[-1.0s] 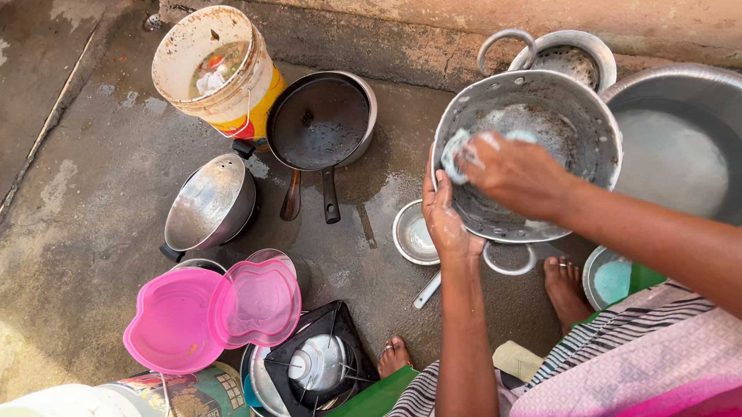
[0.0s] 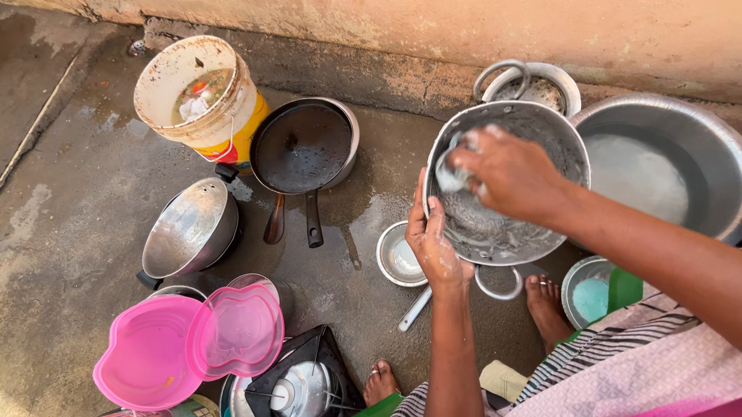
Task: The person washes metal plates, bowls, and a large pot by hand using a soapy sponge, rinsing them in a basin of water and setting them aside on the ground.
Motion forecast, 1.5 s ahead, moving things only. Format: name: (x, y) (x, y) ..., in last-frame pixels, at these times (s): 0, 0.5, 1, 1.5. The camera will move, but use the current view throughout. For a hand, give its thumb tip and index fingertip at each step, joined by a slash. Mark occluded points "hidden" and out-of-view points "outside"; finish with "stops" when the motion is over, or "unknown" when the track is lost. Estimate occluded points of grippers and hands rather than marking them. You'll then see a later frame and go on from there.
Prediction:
aluminium pot with two loop handles: (507, 183) (500, 176) (467, 167) (465, 169)
pale blue soapy sponge: (456, 168) (485, 202) (479, 187) (451, 220)
left hand: (431, 202)/(424, 178) (429, 195)/(422, 166) (405, 191)/(395, 167) (413, 191)/(398, 168)
right hand: (474, 193)/(457, 171) (496, 209)/(478, 194) (483, 213)/(476, 194) (484, 229)/(463, 226)

